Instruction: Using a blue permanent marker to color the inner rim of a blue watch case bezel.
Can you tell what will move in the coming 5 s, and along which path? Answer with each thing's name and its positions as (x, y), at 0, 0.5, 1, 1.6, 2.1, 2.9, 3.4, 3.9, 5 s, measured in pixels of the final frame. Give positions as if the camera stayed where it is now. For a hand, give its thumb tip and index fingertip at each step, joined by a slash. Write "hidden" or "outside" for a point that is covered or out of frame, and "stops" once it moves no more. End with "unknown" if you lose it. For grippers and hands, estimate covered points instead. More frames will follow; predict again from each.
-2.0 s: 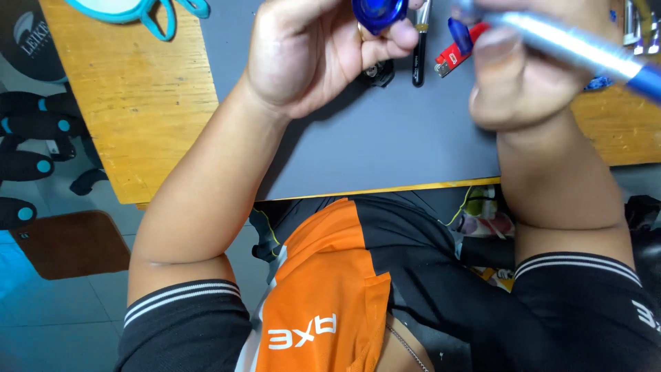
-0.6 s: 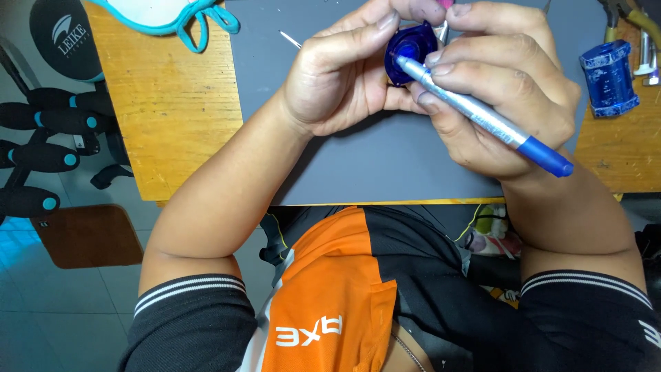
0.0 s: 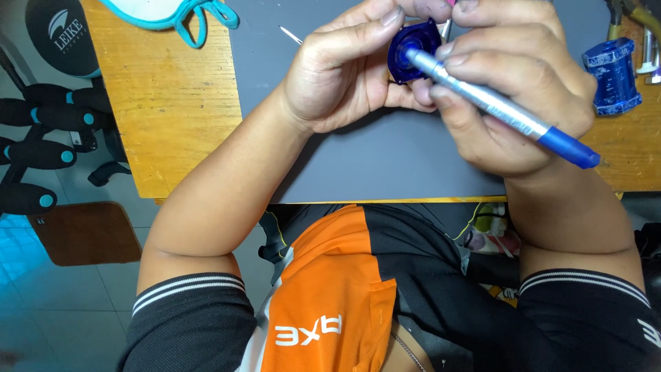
blue watch case: (414, 50) (416, 51) (415, 52) (417, 55) (416, 57) (415, 56) (419, 52) (433, 74) (435, 80)
blue and silver marker: (498, 106) (498, 104) (490, 118) (494, 111) (490, 115) (520, 108) (487, 80) (508, 93) (538, 136)
left hand: (397, 22)/(443, 11) (399, 24)/(444, 14) (401, 23)/(441, 16) (403, 23)/(443, 19) (403, 25)/(443, 21) (400, 23)/(443, 21) (397, 11)/(441, 16) (400, 108)/(463, 73) (410, 113)/(460, 82)
right hand: (428, 88)/(444, 67) (436, 83)/(451, 62) (421, 95)/(437, 75) (429, 91)/(445, 70) (421, 90)/(439, 75) (445, 88)/(463, 70) (406, 80)/(464, 26) (418, 111)/(479, 61) (485, 121)/(493, 85)

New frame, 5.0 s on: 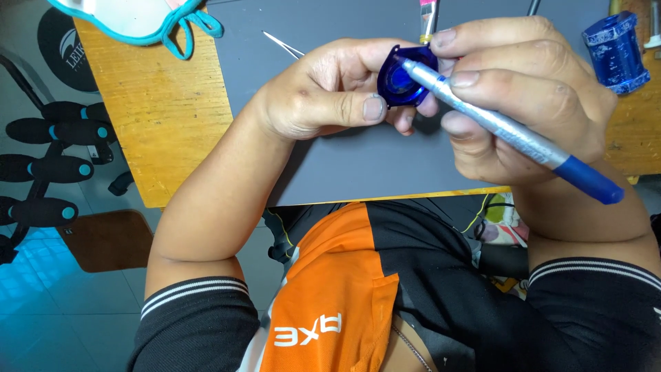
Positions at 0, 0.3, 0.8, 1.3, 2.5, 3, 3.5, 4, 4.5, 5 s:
blue and silver marker: (506, 129) (510, 131) (505, 127) (513, 119) (516, 119) (514, 114) (521, 116) (519, 120) (520, 113) (519, 118)
left hand: (381, 111)/(435, 75) (380, 111)/(438, 73) (382, 110)/(435, 77) (382, 108)/(431, 81) (379, 104)/(429, 82) (379, 99)/(428, 81) (377, 103)/(427, 81) (376, 101)/(423, 86) stops
right hand: (450, 117)/(458, 78) (449, 117)/(463, 80) (451, 115)/(461, 77) (456, 109)/(469, 72) (458, 113)/(470, 77) (458, 100)/(472, 65) (465, 106)/(478, 70) (463, 104)/(474, 68) (468, 100)/(481, 63) (463, 107)/(469, 68)

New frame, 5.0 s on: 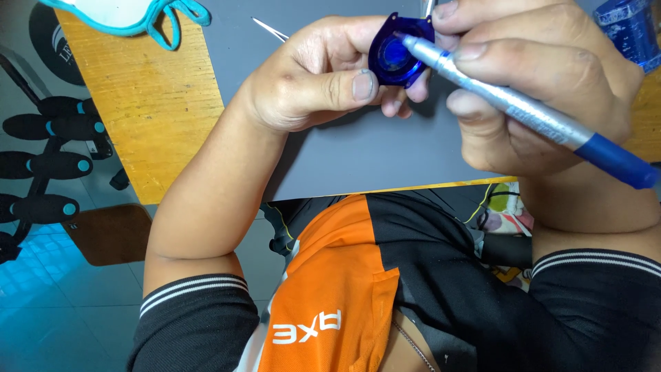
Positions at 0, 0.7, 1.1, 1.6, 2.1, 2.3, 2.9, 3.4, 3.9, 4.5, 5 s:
blue and silver marker: (527, 110) (537, 105) (534, 104) (549, 97) (542, 107) (537, 108) (554, 97) (550, 101) (539, 110) (546, 105) (544, 105)
left hand: (370, 90)/(419, 71) (371, 92)/(420, 69) (368, 89)/(418, 66) (369, 91)/(424, 63) (366, 93)/(424, 65) (366, 90)/(414, 71) (363, 91)/(433, 53) (365, 90)/(426, 59) (362, 89)/(416, 67) (360, 87)/(431, 49) (358, 86)/(419, 59)
right hand: (464, 98)/(472, 54) (475, 93)/(488, 51) (474, 92)/(483, 48) (484, 96)/(488, 51) (482, 97)/(489, 56) (476, 93)/(489, 56) (499, 73)/(512, 34) (484, 92)/(490, 50) (477, 93)/(486, 47) (488, 91)/(500, 45) (487, 95)/(500, 51)

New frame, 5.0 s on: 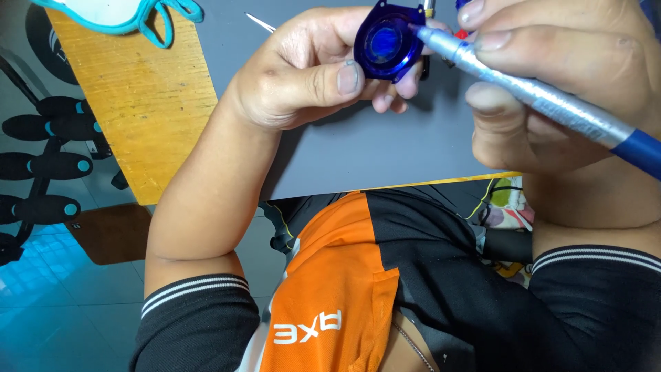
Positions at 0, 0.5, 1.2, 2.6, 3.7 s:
blue and silver marker: (545, 100) (550, 94) (556, 76) (558, 79) (583, 54)
left hand: (352, 83)/(416, 54) (354, 84)/(424, 48) (352, 83)/(428, 42) (351, 80)/(426, 43) (349, 81)/outside
right hand: (486, 90)/(499, 44) (493, 78)/(510, 26) (503, 79)/(520, 19) (508, 81)/(518, 25) (544, 66)/(557, 14)

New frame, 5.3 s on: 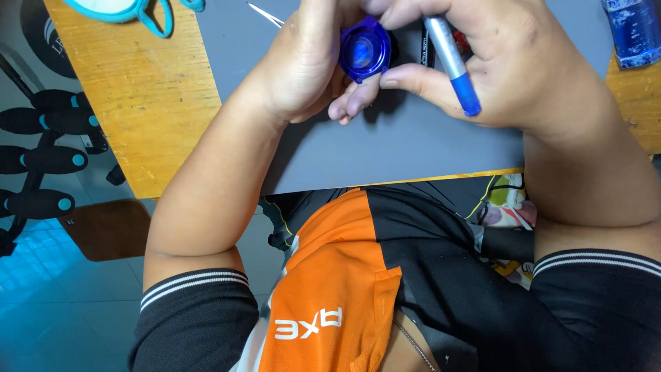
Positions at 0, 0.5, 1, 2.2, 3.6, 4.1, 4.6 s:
blue watch case: (365, 50) (384, 22) outside (417, 18) stops
blue and silver marker: (447, 52) (532, 35) outside (610, 28) (593, 32) (595, 40) (595, 18)
left hand: outside/(413, 38) (412, 83)/(368, 11) (413, 42)/outside (425, 55)/outside stops

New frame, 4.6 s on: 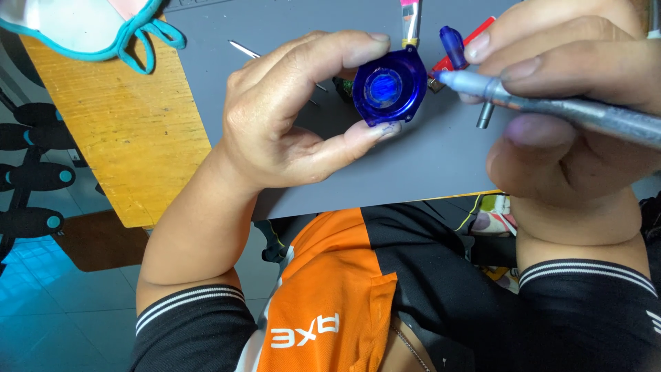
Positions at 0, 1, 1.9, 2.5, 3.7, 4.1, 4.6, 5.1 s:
blue and silver marker: (556, 106) (551, 112) (550, 117) (544, 128) (538, 129) (536, 130) (530, 133) (529, 134)
right hand: (528, 123)/(515, 82) (535, 125)/(505, 91) (525, 131)/(500, 92) (521, 127)/(497, 100) (515, 135)/(500, 88) (505, 139)/(493, 94) (498, 143)/(475, 103) (494, 137)/(472, 105)

